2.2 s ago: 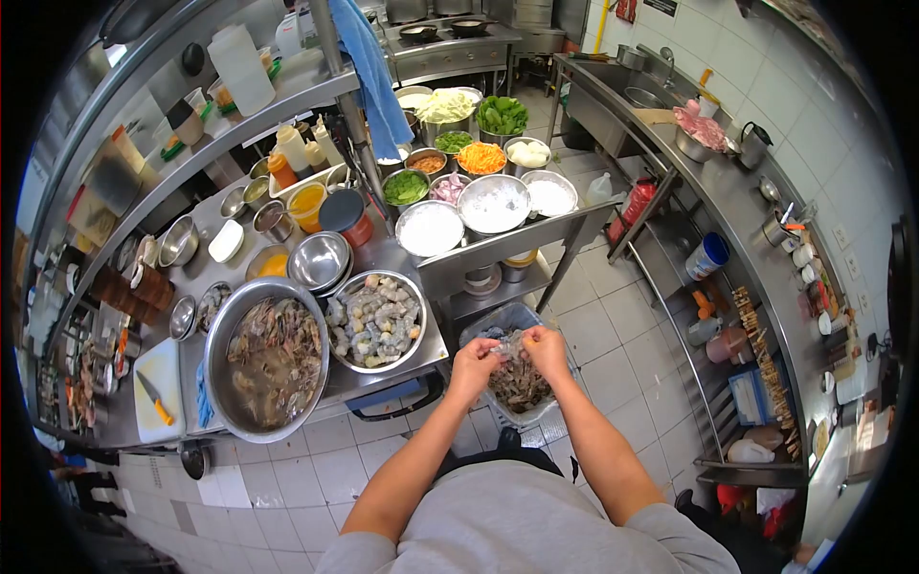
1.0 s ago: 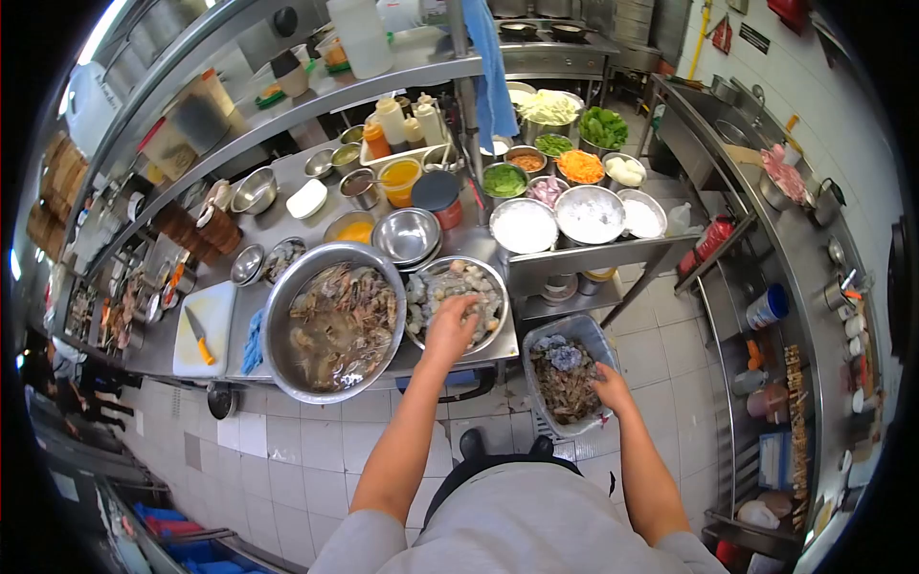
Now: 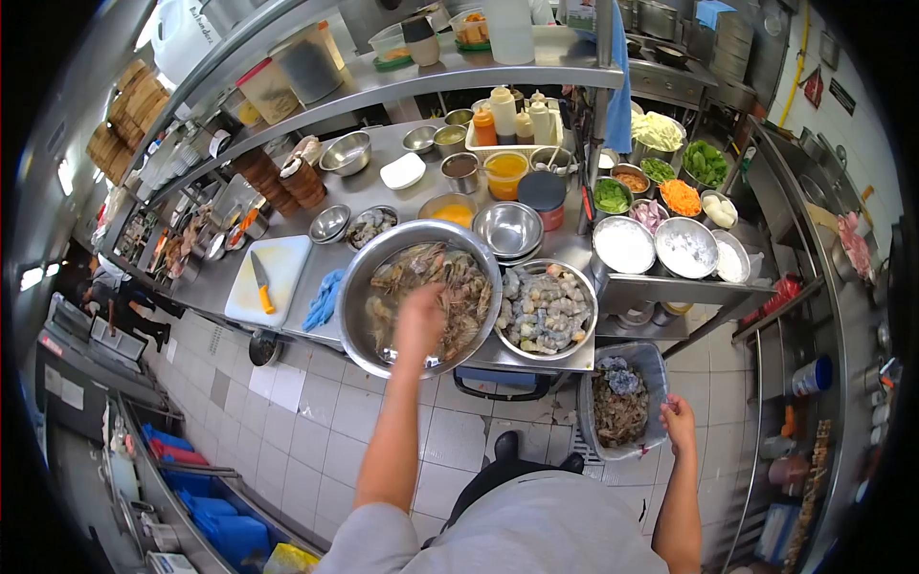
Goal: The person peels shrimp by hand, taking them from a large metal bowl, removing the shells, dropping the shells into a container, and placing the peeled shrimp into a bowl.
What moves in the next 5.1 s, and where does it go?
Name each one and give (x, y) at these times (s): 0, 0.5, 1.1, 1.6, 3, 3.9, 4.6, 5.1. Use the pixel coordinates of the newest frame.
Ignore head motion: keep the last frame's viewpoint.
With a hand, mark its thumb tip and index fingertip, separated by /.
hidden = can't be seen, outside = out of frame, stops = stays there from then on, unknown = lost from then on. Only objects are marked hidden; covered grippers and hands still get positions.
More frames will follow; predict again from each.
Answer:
raw shrimp: hidden hidden (395, 325) (614, 356) (658, 380) (640, 369) (644, 377) (647, 377)
left hand: (435, 308)/(440, 286) (388, 319)/(379, 306) (399, 328)/(393, 315) (613, 364)/(626, 325) (653, 384)/(660, 366) (641, 384)/(646, 375) (640, 375)/(642, 369) (639, 374)/(639, 364)
right hand: (663, 405)/(667, 393) (644, 402)/(644, 392) (647, 399)/(648, 389) (616, 373)/(624, 340) (658, 379)/(658, 378) (656, 384)/(663, 363) (651, 386)/(645, 389) (654, 388)/(649, 399)

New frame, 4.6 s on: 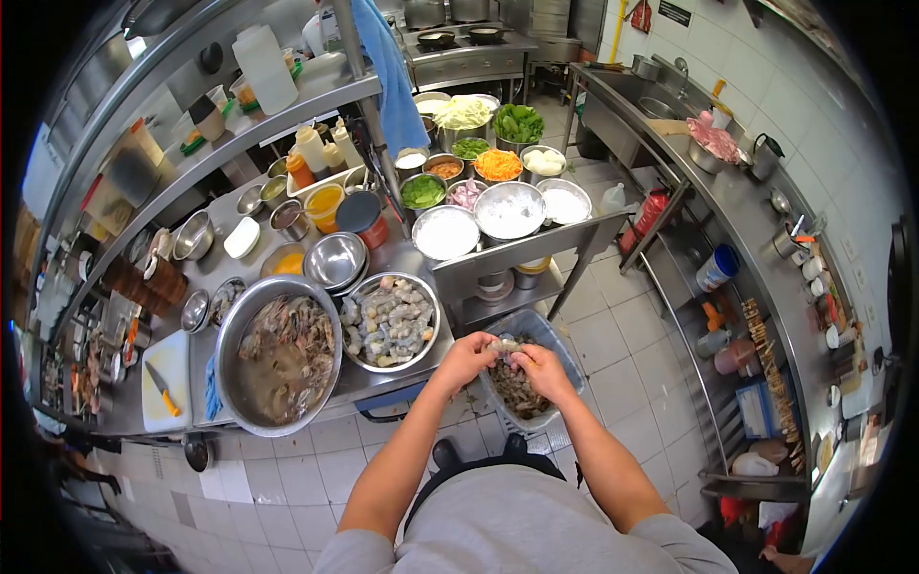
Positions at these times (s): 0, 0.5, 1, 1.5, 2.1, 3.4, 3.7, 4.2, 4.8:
raw shrimp: (504, 347) (509, 346) (463, 338) hidden hidden hidden hidden hidden hidden
raw shrimp: hidden hidden hidden hidden (282, 388) (404, 344) (504, 323) (523, 338) (526, 340)
left hand: (498, 348)/(499, 341) (499, 347)/(497, 337) (459, 341)/(460, 335) (290, 349)/(284, 341) (280, 395)/(276, 384) (375, 300)/(372, 284) (473, 316)/(473, 310) (509, 341)/(520, 319) (520, 346)/(522, 325)
right hand: (516, 353)/(513, 357) (520, 354)/(521, 365) (542, 369)/(552, 351) (543, 368)/(545, 353) (524, 367)/(523, 360) (427, 361)/(416, 327) (513, 328)/(505, 329) (519, 343)/(521, 350) (522, 344)/(527, 340)

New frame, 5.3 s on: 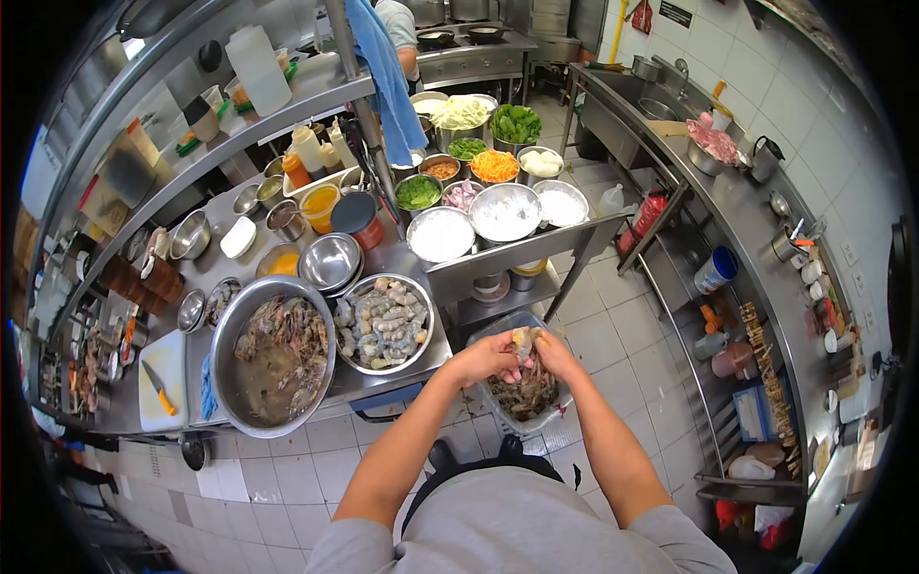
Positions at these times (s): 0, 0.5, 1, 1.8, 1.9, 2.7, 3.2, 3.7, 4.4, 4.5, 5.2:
raw shrimp: (521, 340) (516, 339) (502, 365) (518, 362) (515, 355) (509, 345) (500, 340) (501, 340) (483, 345) (486, 349) (476, 366)
left hand: (518, 356)/(533, 332) (514, 341)/(515, 316) (502, 350)/(504, 355) (516, 352)/(515, 345) (515, 344)/(509, 331) (508, 345)/(503, 337) (499, 341)/(503, 340) (503, 345)/(505, 342) (473, 332)/(474, 331) (480, 335)/(480, 331) (483, 362)/(483, 362)
right hand: (531, 338)/(523, 334) (521, 341)/(514, 327) (509, 358)/(506, 347) (522, 351)/(522, 350) (522, 344)/(524, 343) (513, 343)/(512, 341) (506, 356)/(508, 352) (509, 353)/(513, 344) (520, 377)/(518, 365) (528, 363)/(525, 348) (491, 358)/(489, 353)

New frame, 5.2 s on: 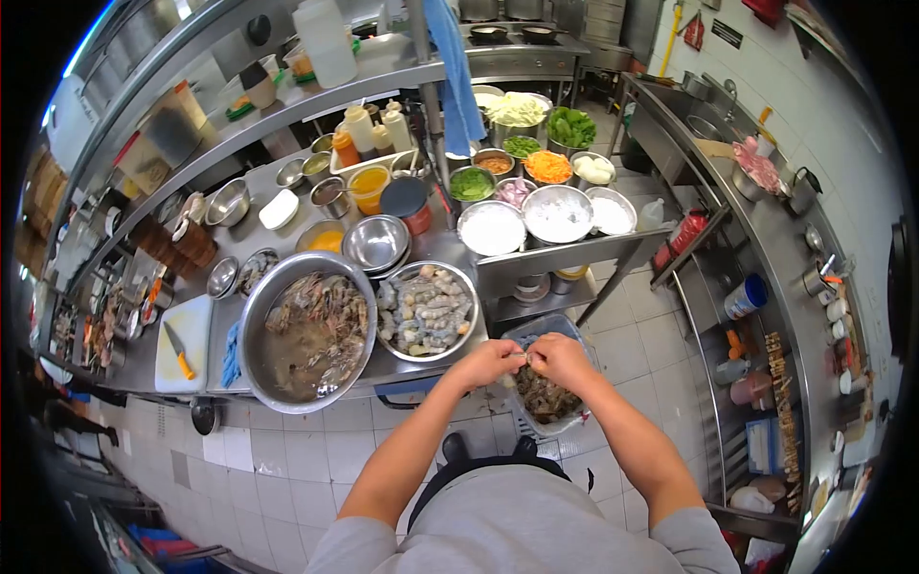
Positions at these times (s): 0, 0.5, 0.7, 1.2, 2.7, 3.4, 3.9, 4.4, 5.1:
raw shrimp: (517, 363) (422, 327) (311, 312) (236, 280) hidden hidden hidden hidden hidden
raw shrimp: hidden hidden hidden hidden (471, 343) (560, 344) stops
left hand: (524, 359)/(524, 360) (424, 327)/(424, 317) (300, 307)/(298, 297) (236, 285)/(230, 275) (464, 350)/(470, 336) (549, 347)/(556, 327) (553, 353)/(560, 339) (558, 350)/(556, 336) (557, 352)/(563, 330)
right hand: (532, 357)/(531, 351) (547, 347)/(545, 350) (562, 363)/(566, 353) (549, 384)/(551, 373) (512, 336)/(492, 341) (561, 349)/(562, 342) (557, 351)/(561, 353) (559, 349)/(564, 349) (560, 347)/(564, 345)

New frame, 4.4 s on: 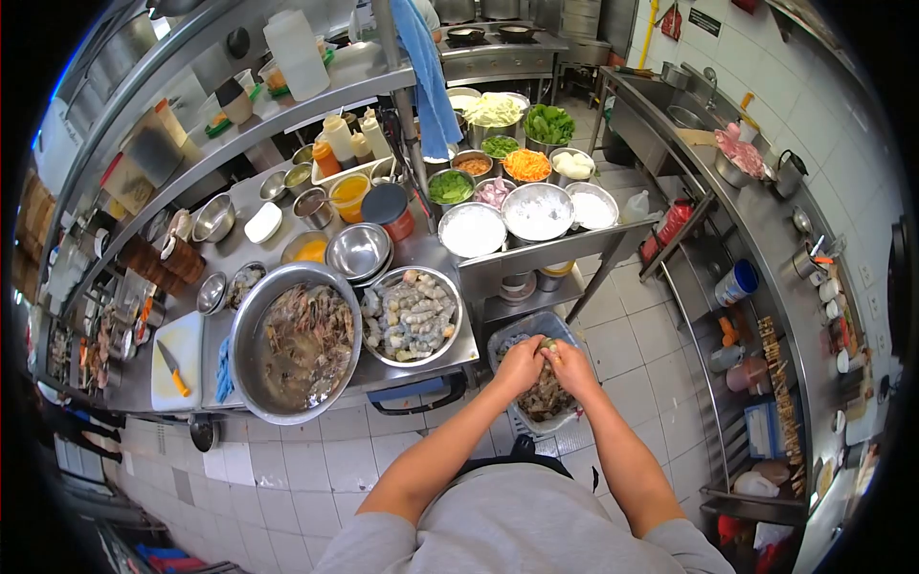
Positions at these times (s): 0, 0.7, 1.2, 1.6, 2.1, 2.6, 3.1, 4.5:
raw shrimp: (547, 344) (551, 344) (522, 360) (515, 331) (528, 347) (458, 334) hidden hidden
left hand: (544, 348)/(542, 334) (543, 350)/(548, 328) (517, 355)/(520, 353) (526, 338)/(525, 324) (526, 347)/(520, 342) (451, 335)/(448, 328) (396, 342)/(386, 323) (479, 335)/(478, 325)
right hand: (545, 347)/(550, 347) (546, 345)/(551, 342) (551, 347)/(555, 345) (559, 339)/(560, 316) (543, 344)/(542, 349) (561, 333)/(563, 333) (556, 367)/(560, 355) (491, 339)/(492, 336)

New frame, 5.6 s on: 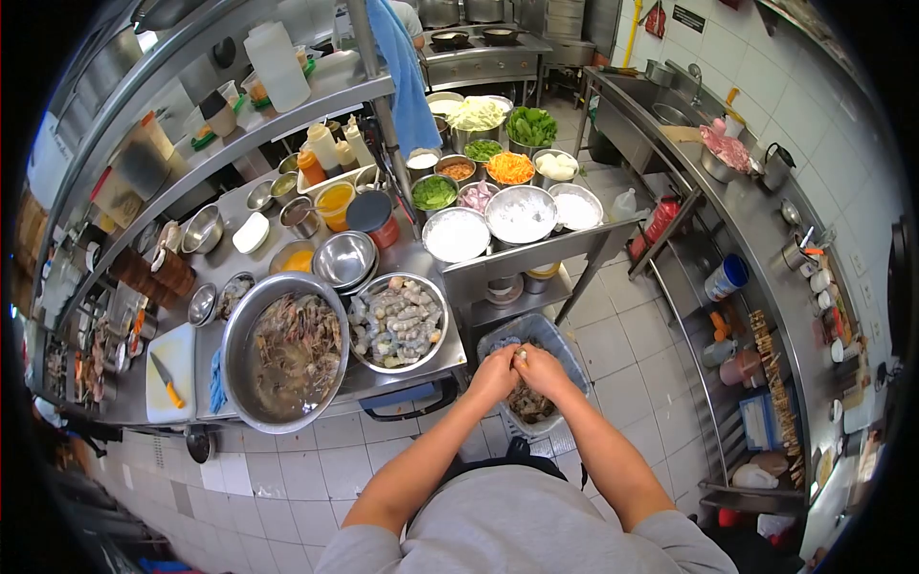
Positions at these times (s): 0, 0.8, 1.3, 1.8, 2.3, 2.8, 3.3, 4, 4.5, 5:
raw shrimp: (520, 353) (507, 358) (518, 348) (510, 362) (404, 306) hidden hidden hidden hidden hidden
raw shrimp: hidden hidden hidden hidden hidden hidden (290, 368) (356, 309) (526, 336) (535, 350)
left hand: (518, 361)/(518, 338) (514, 369)/(523, 351) (518, 345)/(515, 334) (510, 365)/(507, 360) (414, 310)/(404, 297) (290, 365)/(287, 354) (283, 371)/(280, 365) (337, 314)/(347, 308) (502, 348)/(487, 315) (519, 353)/(537, 332)
right hand: (516, 353)/(521, 353) (546, 335)/(542, 337) (530, 352)/(524, 360) (546, 341)/(547, 339) (549, 374)/(548, 356) (560, 374)/(559, 362) (536, 371)/(535, 362) (446, 348)/(441, 315) (529, 343)/(529, 335) (533, 355)/(539, 348)

